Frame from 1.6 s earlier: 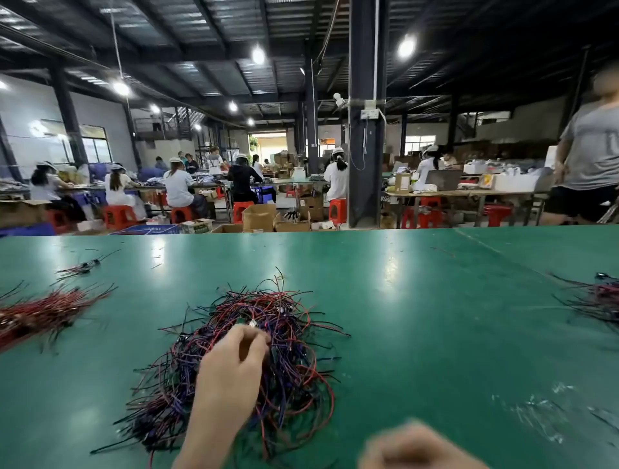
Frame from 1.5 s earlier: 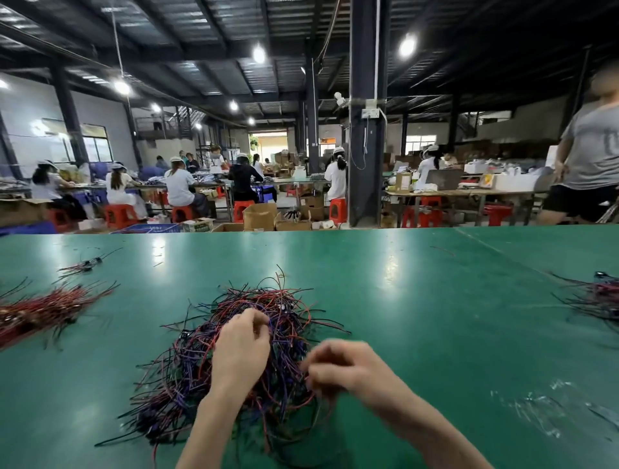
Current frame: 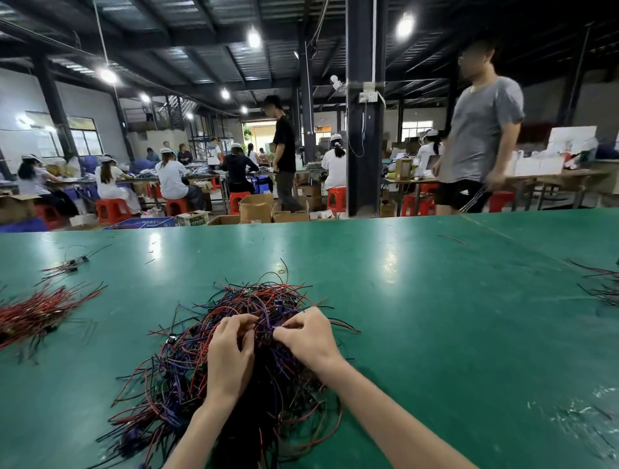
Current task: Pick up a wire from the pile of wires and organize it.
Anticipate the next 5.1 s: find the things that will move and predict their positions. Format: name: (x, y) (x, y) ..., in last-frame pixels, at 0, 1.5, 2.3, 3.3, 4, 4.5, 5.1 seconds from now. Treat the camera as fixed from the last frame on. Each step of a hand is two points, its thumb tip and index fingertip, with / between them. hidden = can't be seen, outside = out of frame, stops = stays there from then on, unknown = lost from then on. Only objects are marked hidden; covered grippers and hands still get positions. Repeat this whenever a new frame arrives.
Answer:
small circuit board with short thin wires: (274, 335) (402, 346) (421, 322) (398, 250) stops
circuit board with long red, black and purple wires: hidden hidden hidden (243, 327) (271, 257) (349, 329) (354, 353)
left hand: (250, 333)/(256, 320) (378, 408)/(384, 398) (379, 432)/(381, 434) (250, 330)/(238, 323) (259, 278)/(274, 262) (345, 321)/(344, 317) (348, 354)/(354, 351)
right hand: (272, 331)/(281, 340) (400, 351)/(395, 342) (403, 338)/(406, 343) (404, 352)/(398, 349) (398, 350)/(385, 345) (354, 359)/(348, 342) (358, 366)/(355, 348)

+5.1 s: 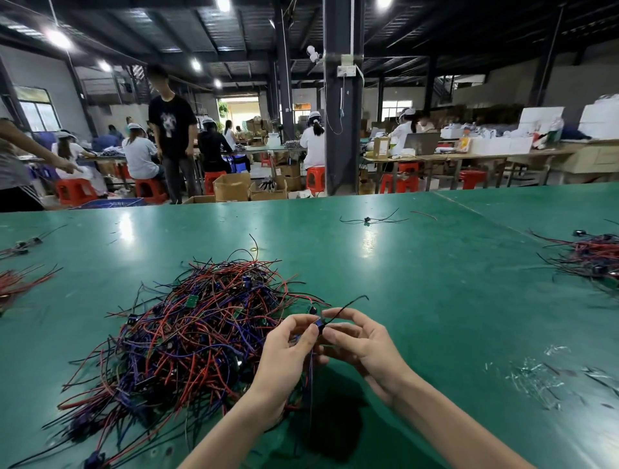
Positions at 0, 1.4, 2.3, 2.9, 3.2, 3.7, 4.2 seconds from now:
circuit board with long red, black and purple wires: (320, 325) (306, 305) (305, 307) (332, 334) (334, 341) (331, 347) (333, 374)
left hand: (315, 326)/(321, 323) (299, 306)/(309, 306) (299, 312)/(307, 300) (328, 334)/(331, 340) (329, 343)/(333, 339) (337, 346)/(341, 351) (341, 367)/(341, 372)
right hand: (324, 337)/(321, 319) (307, 376)/(298, 363) (316, 322)/(312, 289) (337, 320)/(332, 322) (331, 330)/(327, 326) (324, 335)/(326, 339) (346, 314)/(346, 323)

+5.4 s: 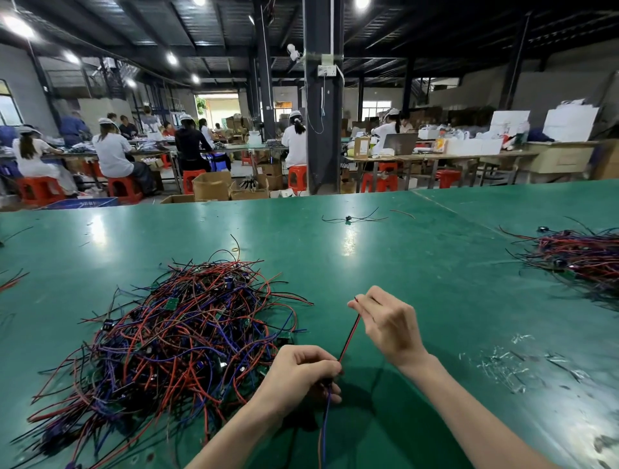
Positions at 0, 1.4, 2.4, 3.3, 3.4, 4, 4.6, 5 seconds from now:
circuit board with long red, black and purple wires: (330, 380) (326, 313) (338, 316) (318, 295) (323, 292) (304, 282) (291, 277) (278, 277)
left hand: (339, 368)/(342, 375) (333, 305)/(336, 306) (348, 331)/(349, 314) (329, 306)/(323, 291) (332, 302)/(327, 287) (315, 291)/(308, 277) (304, 287)/(295, 272) (290, 287)/(282, 271)
right hand: (353, 299)/(363, 311) (357, 267)/(352, 287) (343, 334)/(338, 337) (339, 349)/(343, 356) (340, 344)/(344, 352) (333, 348)/(337, 354) (331, 350)/(331, 355) (319, 353)/(315, 357)

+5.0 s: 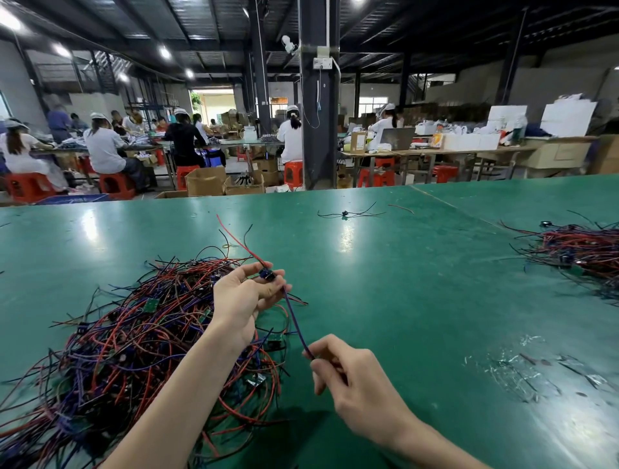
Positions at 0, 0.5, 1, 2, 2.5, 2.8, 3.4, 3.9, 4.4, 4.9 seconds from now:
circuit board with long red, black and purple wires: (267, 275) (265, 273) (271, 274) (304, 289) (336, 317) (335, 323) (342, 337) (342, 359) (338, 373) (340, 372)
left hand: (281, 286)/(272, 269) (277, 284)/(269, 268) (281, 286)/(274, 270) (316, 303)/(310, 286) (342, 333)/(345, 314) (332, 353)/(350, 323) (333, 316)/(337, 314) (316, 293)/(316, 291) (294, 275)/(291, 277) (294, 266)/(281, 275)
right hand: (312, 360)/(307, 363) (321, 351)/(307, 353) (330, 350)/(316, 352) (350, 310)/(327, 370) (342, 327)/(341, 333) (340, 332)/(345, 336) (343, 319)/(335, 335) (332, 344)/(352, 356) (324, 355)/(350, 367) (326, 359)/(348, 366)

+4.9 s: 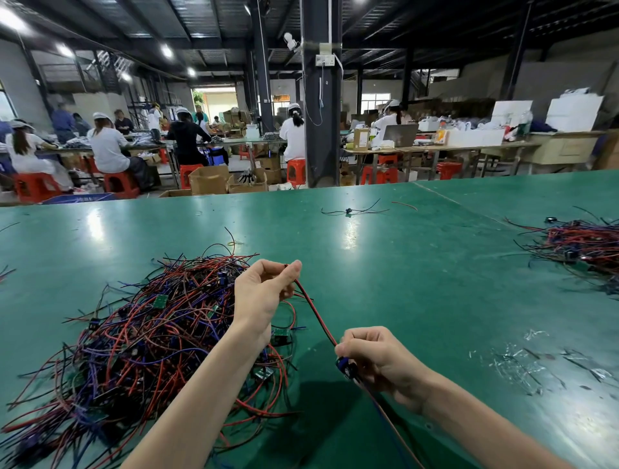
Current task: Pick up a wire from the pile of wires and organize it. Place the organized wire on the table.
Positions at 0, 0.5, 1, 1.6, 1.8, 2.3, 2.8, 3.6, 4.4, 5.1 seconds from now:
circuit board with long red, black and purple wires: (345, 366) (348, 367) (389, 304) (426, 305) stops
circuit board with long red, black and purple wires: (280, 339) (280, 339) (280, 339) (280, 339) (280, 339) (280, 339) (285, 334) (285, 258) (249, 247) (351, 298)
left hand: (299, 263)/(286, 271) (299, 260)/(290, 274) (290, 262)/(304, 265) (280, 239)/(296, 243) (264, 227)/(282, 230) (283, 300)/(286, 302) (288, 328)/(286, 316) (290, 259)/(278, 234) (245, 234)/(262, 236) (348, 285)/(353, 274)
right hand: (332, 353)/(354, 360) (336, 357)/(353, 360) (380, 296)/(383, 304) (419, 296)/(430, 305) (419, 298)/(436, 305) (421, 303)/(419, 300) (394, 310)/(386, 302) (387, 315)/(376, 311) (385, 323)/(371, 324) (352, 322)/(352, 320)

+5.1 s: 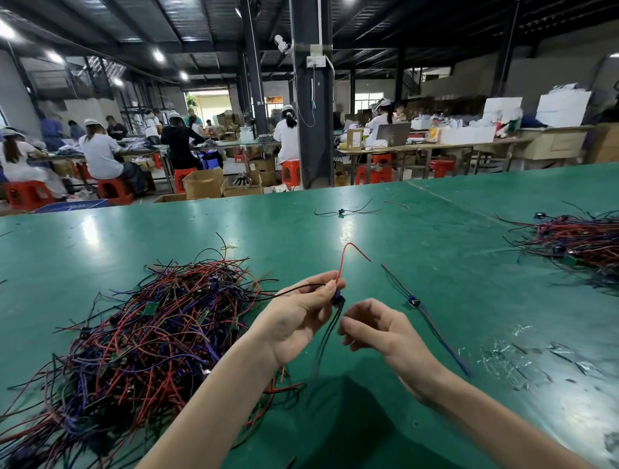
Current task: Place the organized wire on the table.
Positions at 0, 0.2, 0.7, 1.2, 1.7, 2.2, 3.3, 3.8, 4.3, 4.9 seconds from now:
circuit board with long red, black and purple wires: (338, 300) (348, 306) (337, 328) (351, 332) (356, 344) (353, 351) (336, 354) (335, 352) (336, 356) (335, 359)
left hand: (336, 286)/(341, 275) (345, 295)/(351, 286) (316, 301)/(315, 289) (335, 300)/(335, 301) (327, 296)/(328, 285) (331, 294)/(332, 293) (282, 261)/(282, 272) (280, 258)/(278, 271) (275, 271)/(278, 276) (279, 264)/(274, 277)
right hand: (341, 324)/(341, 321) (346, 323)/(343, 323) (340, 347)/(343, 338) (346, 328)/(339, 332) (340, 339)/(341, 332) (338, 343)/(349, 356) (324, 347)/(336, 357) stops

